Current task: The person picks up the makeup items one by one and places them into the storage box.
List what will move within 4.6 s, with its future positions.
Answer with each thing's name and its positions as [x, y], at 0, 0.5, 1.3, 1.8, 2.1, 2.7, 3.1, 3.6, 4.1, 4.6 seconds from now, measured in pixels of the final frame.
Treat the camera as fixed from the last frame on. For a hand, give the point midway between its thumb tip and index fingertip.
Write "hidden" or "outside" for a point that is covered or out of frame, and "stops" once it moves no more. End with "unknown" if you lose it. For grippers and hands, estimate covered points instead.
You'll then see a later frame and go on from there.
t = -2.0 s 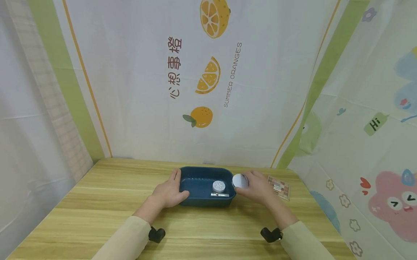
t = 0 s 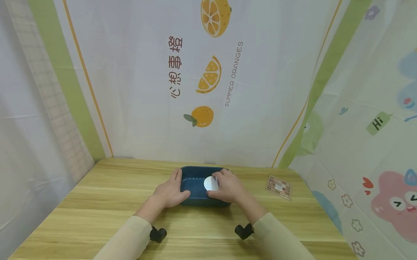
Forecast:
round silver mirrored compact: [211, 183] [204, 184] [199, 185] stops
right hand: [207, 186] [200, 185] [196, 186] [192, 188] [191, 189] [194, 188] [197, 185] [201, 182] [210, 176] [220, 172]

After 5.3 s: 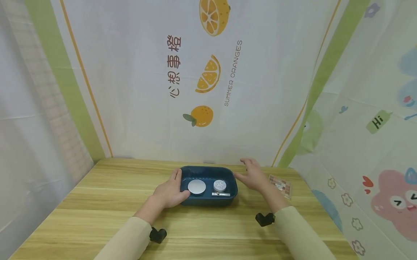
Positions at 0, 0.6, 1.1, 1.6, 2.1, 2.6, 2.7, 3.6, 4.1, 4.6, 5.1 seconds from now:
right hand: [234, 167] [250, 171] [267, 178] [273, 184] [273, 186] [273, 186] [273, 186] [272, 188] [276, 191] [277, 191] [274, 188]

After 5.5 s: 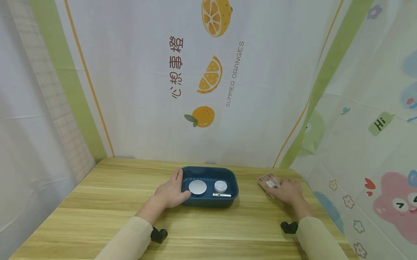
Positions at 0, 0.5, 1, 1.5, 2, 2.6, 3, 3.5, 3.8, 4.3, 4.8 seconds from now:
square eyeshadow palette: [270, 183] [264, 179] [258, 175] [251, 172] [243, 172] [231, 174] [224, 177] [215, 180] [211, 183] [208, 184] [206, 186]
right hand: [272, 187] [266, 182] [259, 177] [252, 176] [246, 174] [233, 177] [225, 179] [216, 181] [212, 184] [208, 186] [205, 188]

